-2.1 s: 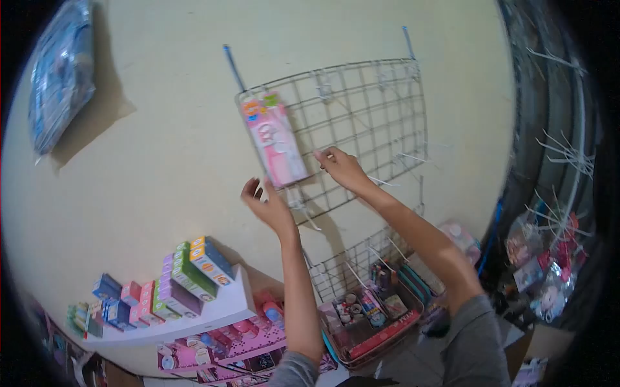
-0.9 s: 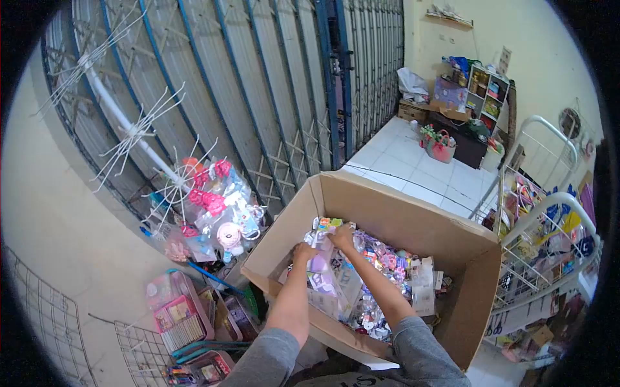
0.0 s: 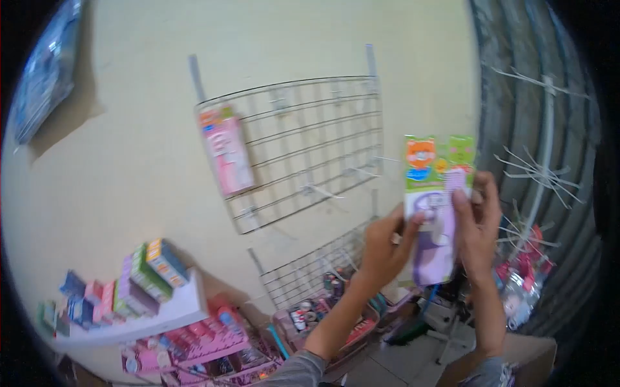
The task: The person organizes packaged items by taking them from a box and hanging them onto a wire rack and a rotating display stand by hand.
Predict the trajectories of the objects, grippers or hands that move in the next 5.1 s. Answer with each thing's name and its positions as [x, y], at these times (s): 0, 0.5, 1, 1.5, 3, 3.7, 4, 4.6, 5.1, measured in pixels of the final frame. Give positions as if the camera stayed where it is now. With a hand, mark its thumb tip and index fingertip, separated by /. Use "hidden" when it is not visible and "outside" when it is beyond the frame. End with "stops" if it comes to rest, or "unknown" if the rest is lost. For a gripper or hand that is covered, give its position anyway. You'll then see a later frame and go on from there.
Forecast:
purple comb set pack: [436, 208] [226, 176] [230, 167] [233, 150] hidden [220, 152] [220, 152] hidden hidden
purple comb set pack: hidden [244, 210] hidden hidden hidden [446, 233] [279, 194] [240, 164] [239, 155]
left hand: [422, 217]/[420, 207] [205, 169]/[217, 176] [212, 153]/[219, 171] [220, 145]/[219, 163] [483, 380]/[477, 379] [440, 229]/[425, 225] [298, 216]/[285, 225] [208, 135]/[208, 149] [214, 130]/[213, 142]
right hand: [456, 189]/[465, 179] [230, 143]/[240, 139] [235, 132]/[245, 130] [234, 128]/[242, 127] [478, 386]/outside [473, 215]/[471, 192] [332, 196]/[331, 184] [226, 123]/[231, 125] [227, 120]/[232, 121]

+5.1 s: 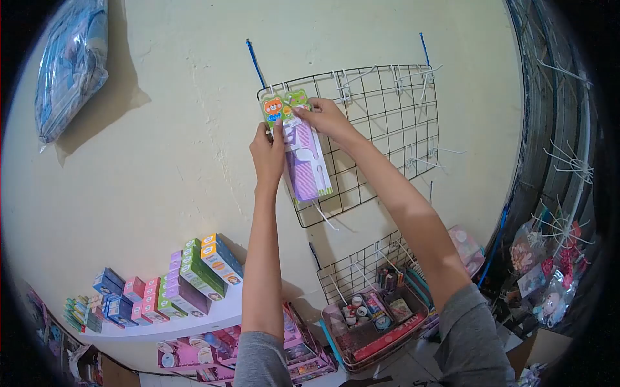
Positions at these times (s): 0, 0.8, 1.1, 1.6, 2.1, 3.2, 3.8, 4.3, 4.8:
purple comb set pack: [299, 147] [269, 156] [269, 156] [269, 156] [269, 156] hidden hidden hidden hidden
blue comb set pack: hidden hidden outside outside [556, 264] [310, 158] [297, 143] [282, 152] [282, 152]
left hand: [279, 120]/[276, 133] [546, 268]/[546, 262] unknown
right hand: [293, 109]/[296, 111] [541, 300]/[544, 296] unknown

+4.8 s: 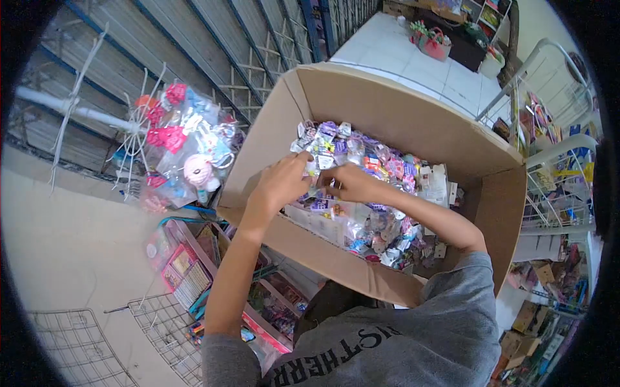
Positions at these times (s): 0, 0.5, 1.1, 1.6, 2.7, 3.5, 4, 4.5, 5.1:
orange comb set pack: [315, 221] [376, 169] [437, 124] [326, 135] [152, 357] outside outside outside hidden
blue comb set pack: [436, 189] [436, 189] [436, 189] [431, 207] [92, 332] hidden hidden hidden hidden
left hand: [306, 178]/[305, 159] [303, 176]/[306, 171] [364, 96]/[401, 123] [315, 126]/[309, 119] [155, 355]/[139, 330] outside outside outside unknown
right hand: [324, 193]/[320, 184] [410, 176]/[406, 163] [460, 160]/[460, 143] [435, 183]/[442, 176] [95, 359]/[66, 337] unknown

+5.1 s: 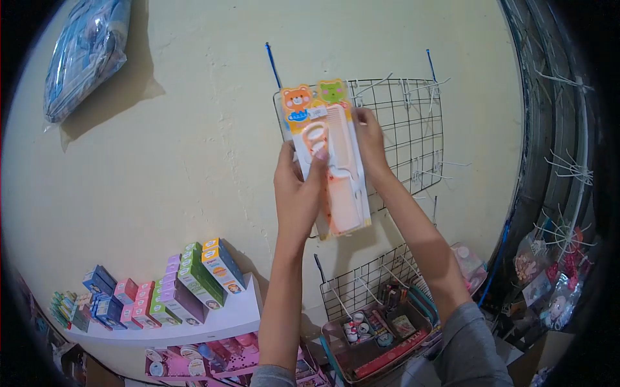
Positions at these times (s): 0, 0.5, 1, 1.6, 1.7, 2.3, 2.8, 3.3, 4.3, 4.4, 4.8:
left hand: [325, 151]/[314, 142] [326, 142]/[318, 135] [316, 144]/[311, 139] [305, 166]/[287, 166] [309, 190]/[293, 185] [575, 282]/[576, 269] unknown
right hand: [350, 112]/[344, 114] [345, 122]/[338, 131] [332, 130]/[328, 139] [342, 137]/[347, 137] [378, 149]/[383, 147] unknown

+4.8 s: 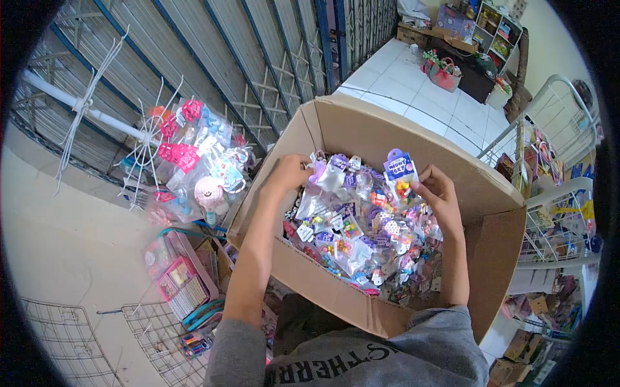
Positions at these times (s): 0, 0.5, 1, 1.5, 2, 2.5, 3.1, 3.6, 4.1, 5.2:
purple-topped packet of colorful beads: [401, 177] [299, 189] [91, 264] [52, 220] [55, 214] [67, 171] [41, 193] [41, 193] [41, 193] hidden
purple-topped packet of small accessories: [327, 174] [224, 210] [102, 283] [79, 265] [64, 210] [65, 203] [83, 200] [96, 129] [92, 151] [96, 131]
left hand: [309, 172]/[308, 165] [204, 234]/[193, 221] [104, 300]/[92, 296] [68, 266]/[63, 262] [52, 206]/[49, 199] [55, 199]/[52, 191] [72, 199]/[68, 190] [63, 171]/[60, 164] [57, 187]/[58, 180] [303, 158]/[310, 139]
right hand: [413, 184]/[420, 187] [343, 185]/[353, 183] [138, 232]/[146, 225] [83, 193]/[88, 187] [85, 186]/[89, 183] [91, 151]/[97, 146] [88, 199]/[95, 191] [94, 123]/[103, 126] [90, 145]/[99, 149] [373, 168]/[375, 160]

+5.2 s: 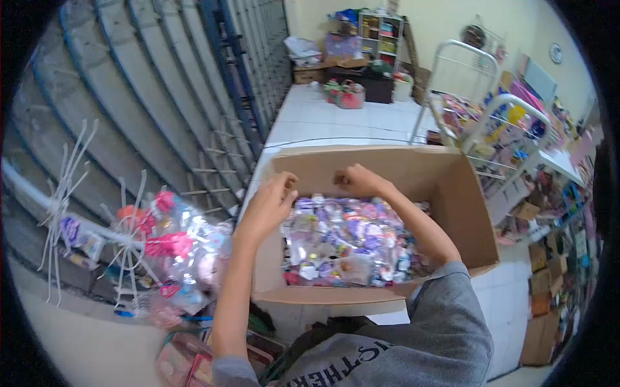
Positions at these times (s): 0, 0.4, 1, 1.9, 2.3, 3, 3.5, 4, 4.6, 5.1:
clear packet with purple header: hidden hidden [346, 212] [346, 212] [346, 212] [336, 184] [214, 372] hidden hidden hidden
pink lanyard with yellow charms: hidden hidden hidden hidden hidden [364, 180] [208, 279] hidden hidden hidden
left hand: [293, 197]/[291, 182] [370, 228]/[368, 200] [337, 287]/[335, 273] [380, 276]/[388, 267] [331, 231]/[329, 223] [331, 180]/[326, 175] [208, 385]/outside unknown
right hand: [339, 188]/[338, 183] [382, 233]/[378, 214] [408, 256]/[381, 258] [403, 236]/[402, 231] [371, 238]/[362, 236] [368, 183]/[368, 186] [238, 285]/[224, 277] unknown

